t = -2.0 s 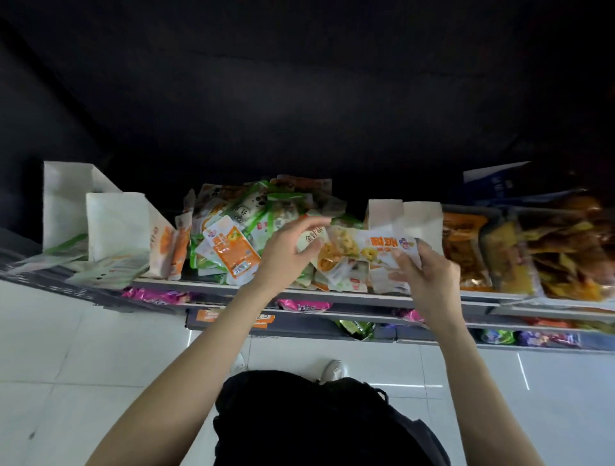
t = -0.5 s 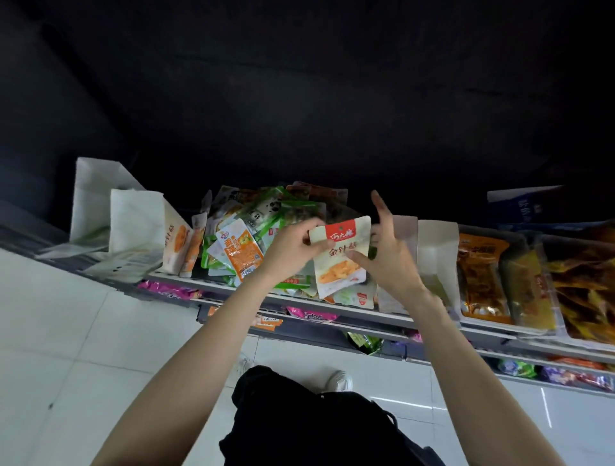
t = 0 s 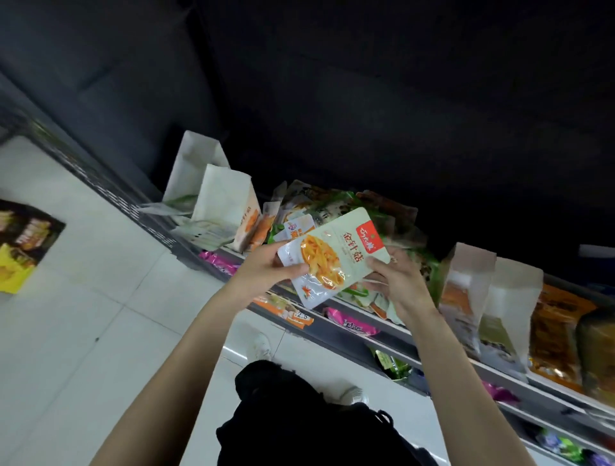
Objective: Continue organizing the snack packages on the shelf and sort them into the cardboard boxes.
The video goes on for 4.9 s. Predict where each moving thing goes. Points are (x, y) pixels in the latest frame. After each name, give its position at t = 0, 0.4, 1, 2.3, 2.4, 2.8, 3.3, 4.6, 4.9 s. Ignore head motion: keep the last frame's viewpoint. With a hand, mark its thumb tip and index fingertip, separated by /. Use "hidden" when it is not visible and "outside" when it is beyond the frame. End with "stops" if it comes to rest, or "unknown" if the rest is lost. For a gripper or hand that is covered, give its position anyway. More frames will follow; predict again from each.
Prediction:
pale enoki mushroom pouch with red label: (333, 257) (266, 191) (203, 225) (207, 230) stops
green panda bamboo shoot packet: (361, 235) (361, 235) (361, 235) (348, 219) (336, 206) (248, 190) (167, 167) (174, 201) (174, 201)
left hand: (308, 268)/(311, 254) (172, 224)/(182, 217) (186, 247)/(190, 239) (339, 247)/(338, 207) (335, 215)/(338, 195) (243, 179)/(241, 171) (148, 226)/(158, 205) (275, 246)/(275, 231) (297, 244)/(296, 238)
right hand: (365, 258)/(369, 251) (285, 206)/(287, 201) (210, 234)/(214, 232) (368, 220)/(361, 215) (364, 192)/(356, 188) (264, 188)/(260, 174) (187, 161)/(192, 172) (294, 253)/(307, 234) (316, 242)/(317, 227)

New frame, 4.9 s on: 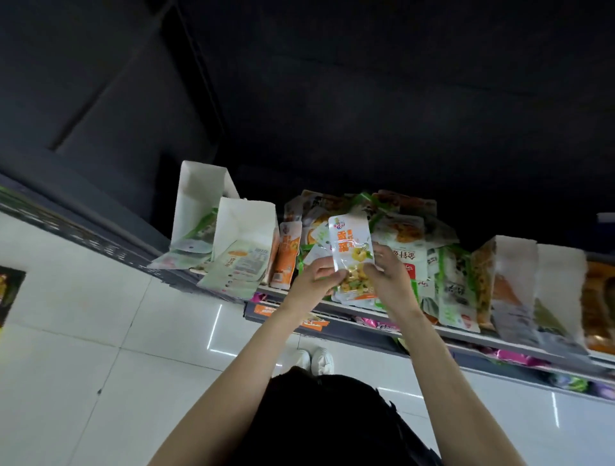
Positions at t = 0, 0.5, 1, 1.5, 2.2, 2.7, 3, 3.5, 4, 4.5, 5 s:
small orange and white mushroom snack packet: (352, 255) (471, 311) (519, 300) (509, 290) (508, 295) (508, 295) (508, 295) (508, 295) hidden hidden hidden
small orange and white mushroom snack packet: (285, 255) (285, 255) (285, 255) (285, 255) (291, 244) (319, 241) (398, 272) (580, 290) (504, 294) stops
left hand: (347, 273)/(343, 265) (456, 296)/(457, 285) (507, 310)/(494, 282) (496, 311)/(494, 290) (294, 280)/(286, 244) (298, 277)/(298, 253) (364, 282)/(370, 271) (504, 283)/(492, 260) (500, 309)/(492, 279) (388, 289)/(376, 275) (385, 290)/(372, 278)
right hand: (365, 266)/(361, 249) (517, 318)/(508, 313) (597, 331)/(571, 295) (528, 316)/(521, 309) (336, 285)/(325, 258) (344, 263)/(352, 232) (422, 274)/(428, 252) outside (537, 320)/(511, 297) (433, 294)/(432, 280) (408, 299)/(426, 286)

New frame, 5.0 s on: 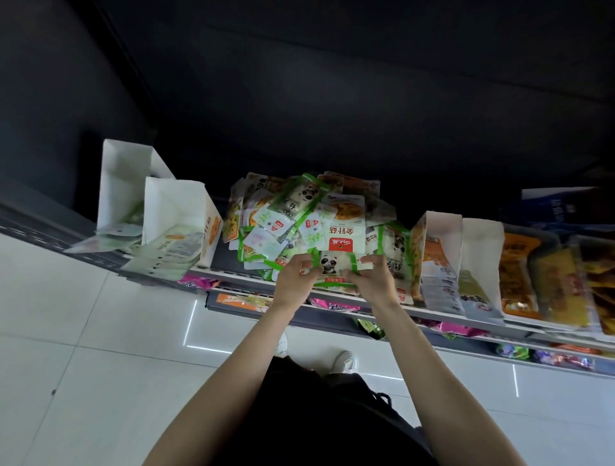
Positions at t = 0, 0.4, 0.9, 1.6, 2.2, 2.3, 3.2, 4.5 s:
green panda bamboo shoot packet: (334, 268) (346, 299) (226, 236) (110, 219) (117, 223) (117, 223) (117, 223) hidden
green panda bamboo shoot packet: (289, 206) (289, 206) (289, 206) (289, 206) (289, 206) (289, 206) (293, 216) (101, 194)
left hand: (320, 266)/(311, 256) (333, 308)/(333, 279) (182, 249)/(175, 232) (113, 247)/(124, 229) (129, 237)/(138, 229) (190, 232)/(190, 228) (285, 247)/(274, 229) (95, 263)/(101, 244)
right hand: (343, 274)/(361, 262) (362, 282)/(383, 264) (263, 230)/(262, 219) (142, 212)/(119, 206) (213, 222)/(210, 213) (267, 235)/(260, 222) (300, 255)/(299, 232) (124, 204)/(128, 202)

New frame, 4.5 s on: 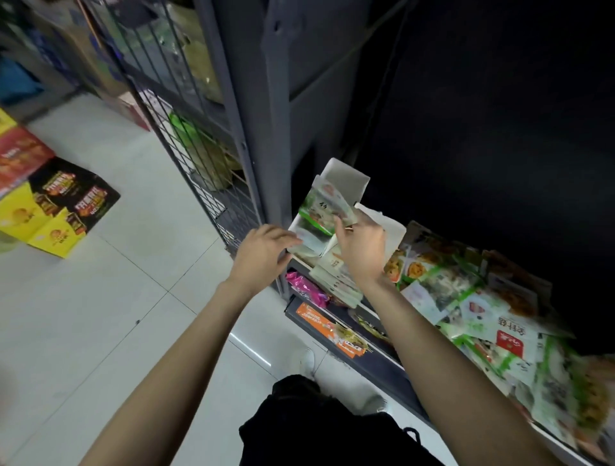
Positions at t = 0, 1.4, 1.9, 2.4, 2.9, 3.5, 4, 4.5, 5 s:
green panda bamboo shoot packet: (327, 207) (325, 232) (325, 232) (325, 232) hidden hidden hidden hidden hidden
green panda bamboo shoot packet: (440, 290) (449, 288) (457, 303) (429, 291) (354, 192) (321, 222) stops
green panda bamboo shoot packet: (475, 322) (475, 322) (475, 322) (475, 322) (475, 322) (475, 322) (464, 318) (476, 304) (426, 208)
left hand: (287, 258)/(299, 245) (429, 311)/(418, 272) (453, 302)/(440, 288) (400, 304)/(397, 267) (286, 259)/(298, 241) (325, 268)/(323, 259) (430, 312)/(435, 275) (448, 307)/(438, 291) (328, 235)/(337, 231)
right hand: (339, 221)/(342, 221) (437, 330)/(445, 301) (452, 324)/(460, 293) (456, 280)/(453, 270) (385, 191)/(376, 186) (368, 257)/(354, 243) (459, 324)/(492, 323) (514, 301)/(521, 299) (438, 226)/(439, 220)

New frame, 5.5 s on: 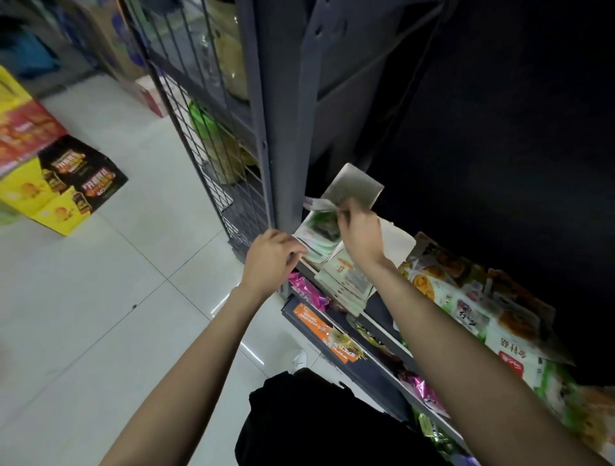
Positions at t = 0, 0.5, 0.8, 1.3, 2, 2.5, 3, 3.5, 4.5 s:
green panda bamboo shoot packet: (468, 314) (468, 314) (468, 314) (464, 321) (487, 266) (347, 197) (330, 223) stops
left hand: (295, 256)/(304, 254) (313, 252)/(316, 244) (412, 310)/(415, 300) (446, 343)/(428, 309) (381, 268)/(378, 256) (310, 248)/(316, 237) (315, 240)/(315, 231) (420, 323)/(419, 303) (416, 335)/(421, 314)
right hand: (342, 211)/(344, 210) (356, 246)/(356, 232) (453, 347)/(460, 328) (456, 359)/(461, 335) (490, 285)/(505, 284) (364, 197)/(368, 200) (346, 222)/(345, 218) (433, 347)/(446, 319) (433, 344)/(437, 320)

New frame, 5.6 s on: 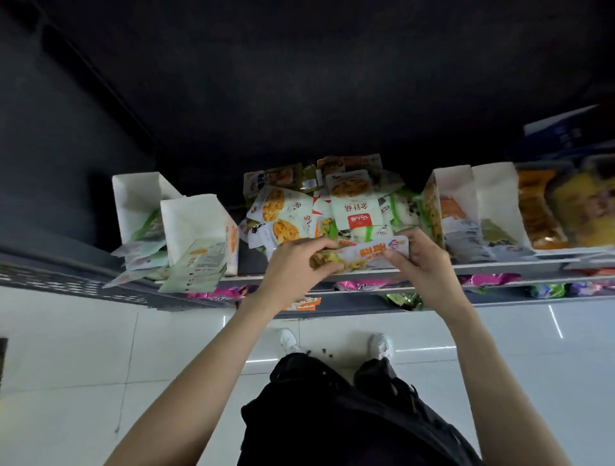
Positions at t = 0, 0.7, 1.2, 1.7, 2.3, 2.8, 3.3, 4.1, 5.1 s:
small orange and white mushroom snack packet: (360, 254) (468, 213) (458, 214) stops
pale enoki mushroom pouch with red label: (354, 200) (354, 200) (354, 200) (357, 201) (347, 246) (202, 216) (194, 260) (201, 256) (201, 256)
pale enoki mushroom pouch with red label: (292, 228) (292, 228) (292, 228) (292, 228) (292, 228) (292, 228) (292, 228) (294, 234) (196, 227)
left hand: (342, 264)/(338, 246) (455, 238)/(440, 215) (381, 230)/(369, 215) (353, 220)/(334, 204) (329, 247)/(321, 221) (158, 249)/(140, 228) (187, 291)/(191, 280) (301, 248)/(279, 214) (167, 235)/(160, 228)
right hand: (382, 251)/(385, 241) (489, 205)/(479, 194) (467, 225)/(463, 207) (376, 213)/(380, 222) (352, 221)/(344, 212) (230, 211)/(229, 202) (204, 260)/(205, 258) (317, 262)/(319, 234) (207, 234)/(214, 231)

